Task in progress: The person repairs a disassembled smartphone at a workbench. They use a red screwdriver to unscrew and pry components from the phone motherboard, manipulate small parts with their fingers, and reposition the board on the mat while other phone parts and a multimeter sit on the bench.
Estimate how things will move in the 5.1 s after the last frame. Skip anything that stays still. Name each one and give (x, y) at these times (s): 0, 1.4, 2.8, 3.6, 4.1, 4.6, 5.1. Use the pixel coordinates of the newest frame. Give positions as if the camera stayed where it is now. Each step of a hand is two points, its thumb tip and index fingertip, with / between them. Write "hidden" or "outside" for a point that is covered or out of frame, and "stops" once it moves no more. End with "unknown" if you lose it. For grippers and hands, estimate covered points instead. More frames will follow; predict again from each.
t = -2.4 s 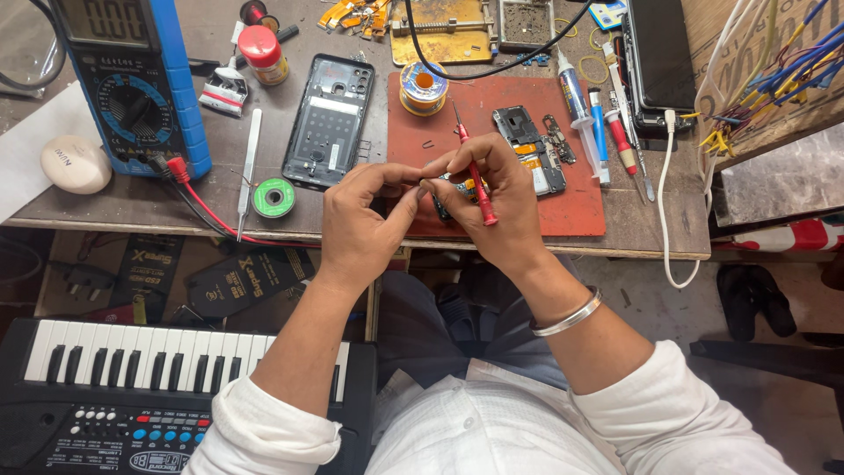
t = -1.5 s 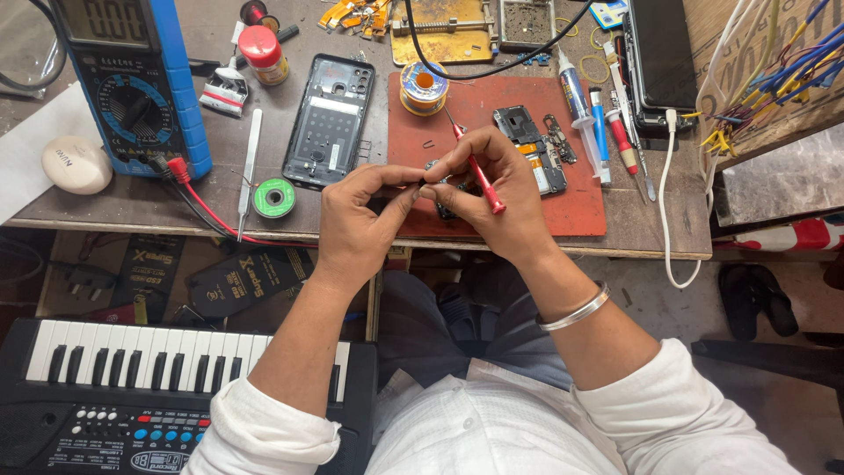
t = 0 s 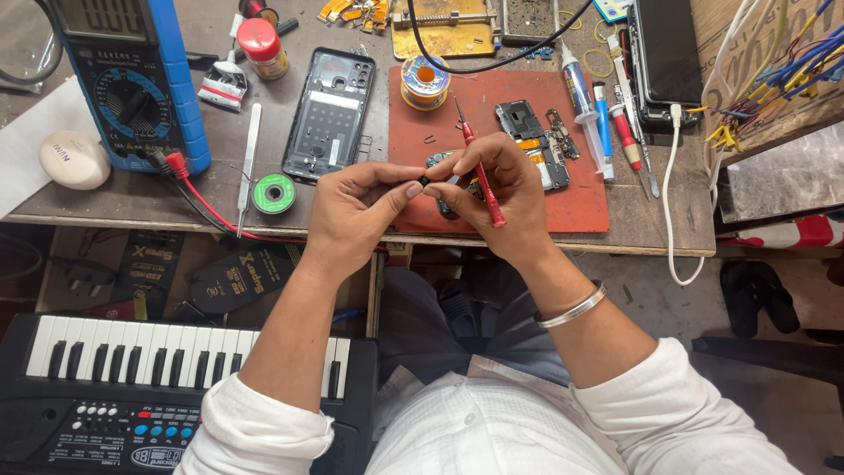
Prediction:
left hand: (413, 190)/(420, 174) (413, 188)/(404, 161) (411, 189)/(413, 161) (410, 188)/(397, 157) (410, 188)/(391, 164) (412, 192)/(393, 174) (410, 185)/(397, 166)
right hand: (436, 191)/(460, 167) (432, 193)/(454, 174) (434, 197)/(451, 182) (432, 194)/(448, 181) (432, 194)/(448, 182) (434, 190)/(454, 175) (433, 190)/(454, 173)

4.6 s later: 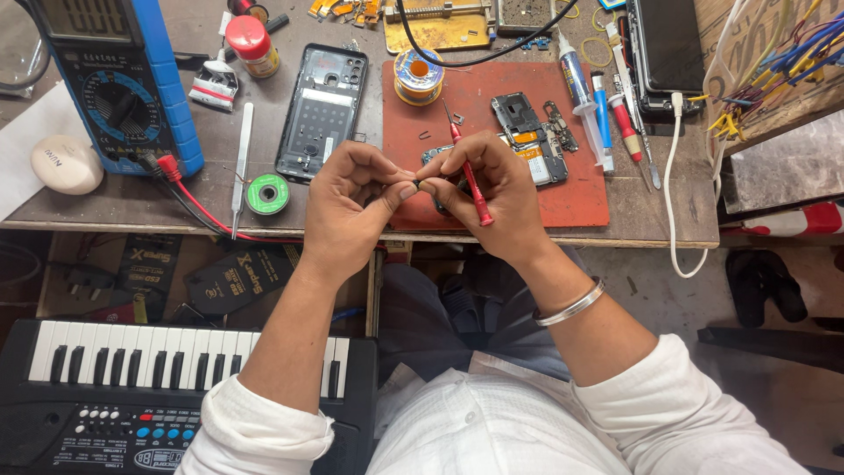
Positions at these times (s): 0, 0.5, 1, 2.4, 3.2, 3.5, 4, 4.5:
left hand: (410, 189)/(390, 171) (408, 181)/(394, 163) (404, 181)/(395, 162) (413, 194)/(414, 175) (412, 194)/(413, 171) (414, 193)/(413, 173) (416, 196)/(415, 176) (417, 196)/(414, 182)

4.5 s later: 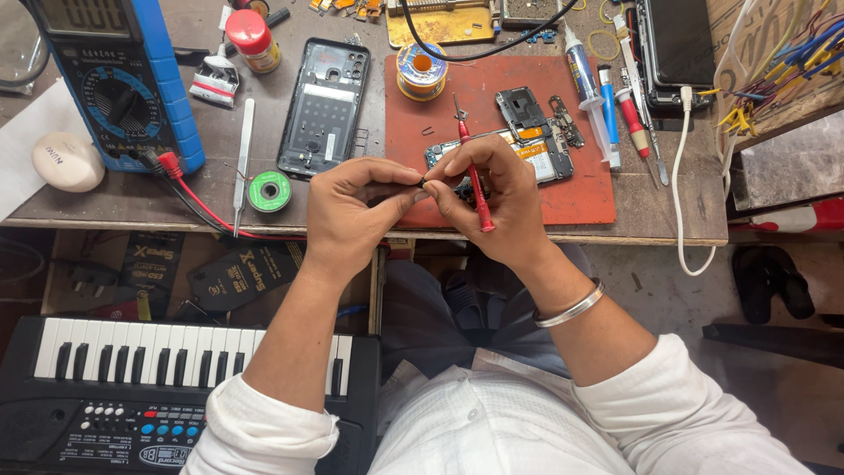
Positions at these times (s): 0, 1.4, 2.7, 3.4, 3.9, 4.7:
left hand: (420, 192)/(417, 178) (410, 192)/(392, 156) (410, 192)/(383, 162) (410, 189)/(390, 163) (409, 196)/(389, 163) (405, 186)/(373, 161)

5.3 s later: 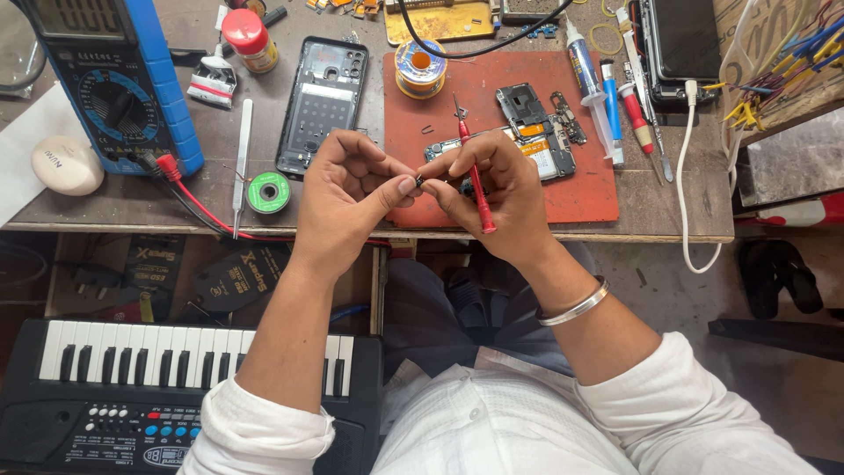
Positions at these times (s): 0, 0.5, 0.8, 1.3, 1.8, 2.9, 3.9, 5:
left hand: (405, 179)/(379, 158) (412, 192)/(413, 157) (409, 189)/(411, 169) (409, 194)/(406, 173) (409, 199)/(406, 177) (409, 189)/(393, 160) (407, 184)/(384, 156) (408, 188)/(367, 146)

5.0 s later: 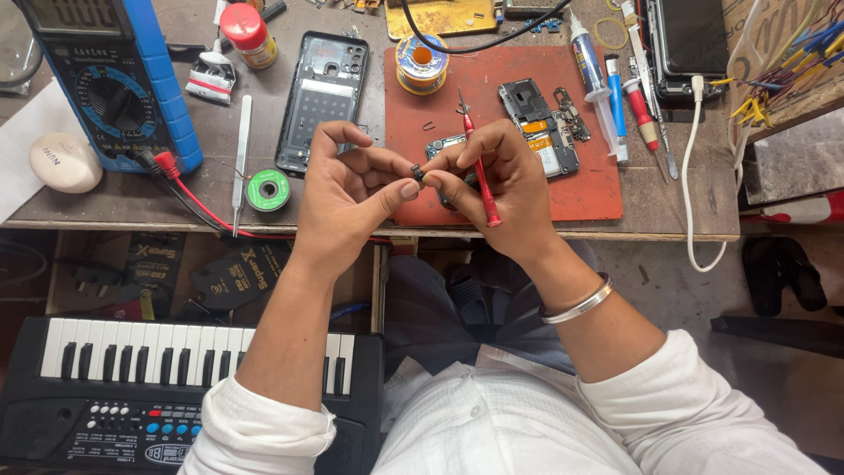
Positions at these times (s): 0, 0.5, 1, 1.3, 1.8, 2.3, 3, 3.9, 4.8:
left hand: (409, 185)/(368, 143) (407, 180)/(368, 149) (411, 186)/(415, 144) (409, 187)/(416, 166) (413, 191)/(416, 168) (412, 192)/(411, 164) (413, 194)/(410, 169) (415, 192)/(411, 175) (414, 188)/(414, 183)
right hand: (437, 179)/(467, 159) (437, 187)/(468, 163) (435, 188)/(465, 170) (435, 192)/(468, 169) (437, 193)/(465, 169) (434, 194)/(467, 169) (435, 191)/(467, 166) (435, 194)/(466, 169) (435, 199)/(468, 170)

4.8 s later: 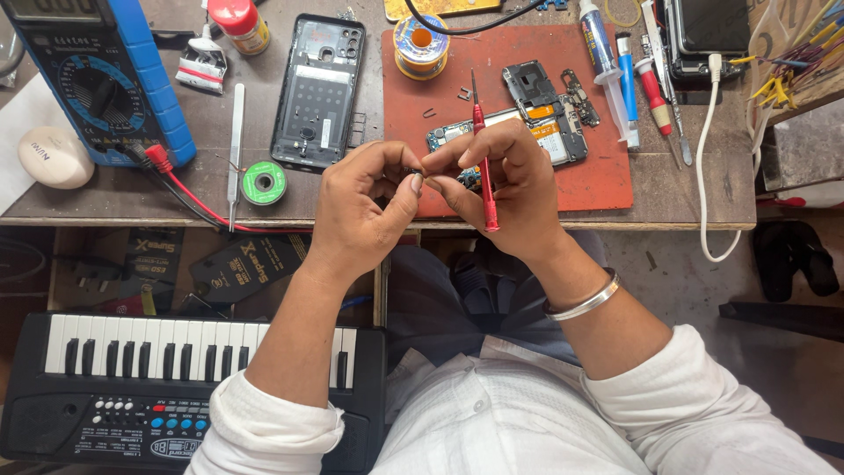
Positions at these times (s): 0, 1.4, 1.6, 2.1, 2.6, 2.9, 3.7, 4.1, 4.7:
right hand: (437, 188)/(471, 157) (441, 173)/(469, 150) (440, 179)/(469, 155) (446, 171)/(478, 151) (443, 174)/(475, 150) stops

